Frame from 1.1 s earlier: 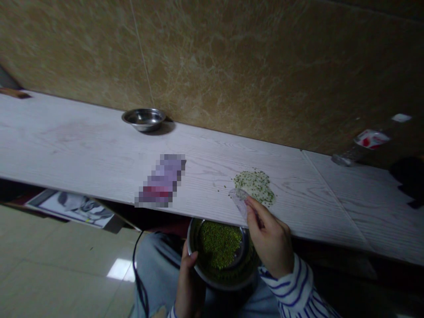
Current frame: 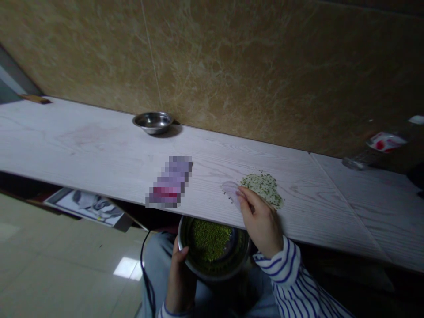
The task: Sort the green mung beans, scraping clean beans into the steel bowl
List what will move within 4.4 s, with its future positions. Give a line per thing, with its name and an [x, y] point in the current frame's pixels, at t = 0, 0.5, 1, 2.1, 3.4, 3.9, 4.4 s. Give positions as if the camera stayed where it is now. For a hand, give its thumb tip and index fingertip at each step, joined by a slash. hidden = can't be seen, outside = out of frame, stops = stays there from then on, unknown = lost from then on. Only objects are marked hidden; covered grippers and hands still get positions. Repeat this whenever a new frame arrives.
large steel bowl of mung beans: [214, 246] [205, 245] [221, 263] [250, 263] stops
clear plastic semicircular scraper: [233, 192] [212, 203] [236, 214] [251, 198] [272, 184] [266, 195] [268, 199]
left hand: [186, 242]/[187, 223] [177, 241]/[179, 222] [187, 258]/[189, 235] [222, 258]/[217, 234] [226, 253]/[219, 230] stops
right hand: [242, 197]/[236, 188] [222, 205]/[214, 197] [249, 216]/[243, 207] [259, 205]/[250, 197] [281, 187]/[271, 180] [278, 199]/[268, 192] [282, 204]/[270, 197]

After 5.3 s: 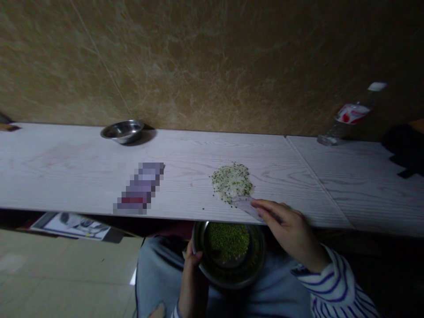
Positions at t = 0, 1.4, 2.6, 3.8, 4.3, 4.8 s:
large steel bowl of mung beans: [229, 252] [222, 252] [219, 250] [216, 249] stops
clear plastic semicircular scraper: [248, 206] [231, 207] [234, 189] [235, 196] [227, 198] [223, 198]
left hand: [200, 247]/[200, 227] [193, 252]/[192, 228] [191, 252]/[193, 229] [186, 251]/[186, 228] stops
right hand: [260, 208]/[250, 203] [242, 211]/[234, 204] [242, 192]/[236, 185] [242, 198]/[239, 192] [236, 200]/[231, 194] [232, 198]/[226, 192]

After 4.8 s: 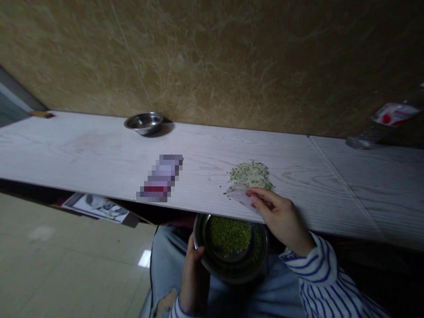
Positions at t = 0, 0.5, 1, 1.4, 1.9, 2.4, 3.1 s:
large steel bowl of mung beans: [231, 246] [230, 245] [230, 244] [230, 244] [230, 245] [227, 245] [209, 239]
clear plastic semicircular scraper: [242, 195] [241, 197] [242, 197] [240, 196] [241, 192] [244, 191] [230, 186]
left hand: [203, 242]/[203, 220] [202, 242]/[203, 224] [200, 243]/[201, 222] [201, 244]/[203, 223] [201, 241]/[202, 221] [200, 241]/[200, 221] [179, 237]/[183, 222]
right hand: [252, 196]/[245, 189] [252, 199]/[245, 193] [252, 199]/[245, 192] [251, 198]/[243, 192] [251, 194]/[244, 188] [257, 196]/[251, 190] [240, 187]/[233, 182]

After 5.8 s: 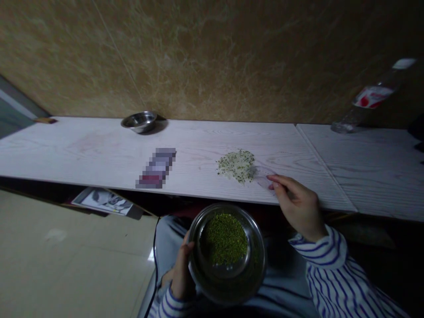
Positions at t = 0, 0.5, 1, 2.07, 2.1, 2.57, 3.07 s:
large steel bowl of mung beans: [227, 254] [229, 276] [228, 291] [233, 296] stops
clear plastic semicircular scraper: [264, 175] [239, 197] [237, 211] [238, 212] [238, 211] [241, 213] [242, 213]
left hand: [192, 237]/[200, 225] [187, 248]/[200, 230] [185, 259]/[200, 237] [190, 261]/[206, 235] stops
right hand: [275, 184]/[266, 178] [249, 219]/[242, 205] [245, 237]/[242, 220] [245, 232]/[241, 223] [245, 231]/[241, 223] [247, 230]/[245, 227] [247, 227]/[243, 225]

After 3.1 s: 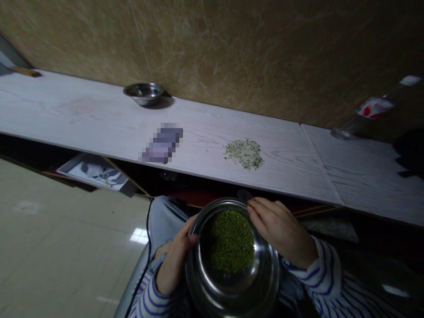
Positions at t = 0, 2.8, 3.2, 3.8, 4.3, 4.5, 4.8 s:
large steel bowl of mung beans: [233, 261] hidden [216, 212] [225, 213] [231, 215] stops
clear plastic semicircular scraper: [245, 196] [266, 148] [260, 159] [256, 169] [262, 154] [260, 154] [253, 159]
right hand: [249, 208]/[244, 207] [273, 148]/[271, 142] [267, 162]/[263, 153] [268, 169]/[260, 165] [271, 155]/[265, 149] [269, 156]/[263, 150] [264, 160]/[257, 155]

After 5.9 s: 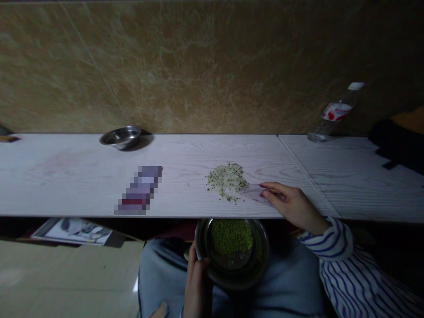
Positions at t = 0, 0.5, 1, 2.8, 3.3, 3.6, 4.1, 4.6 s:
clear plastic semicircular scraper: [254, 193] [254, 199] [254, 197] [252, 197] [252, 197] [250, 198] [247, 200] [250, 195]
right hand: [264, 192]/[257, 186] [264, 199]/[257, 193] [265, 197]/[259, 191] [262, 197]/[254, 190] [261, 195]/[254, 190] [258, 197]/[251, 191] [256, 198]/[249, 192] [260, 195]/[253, 189]

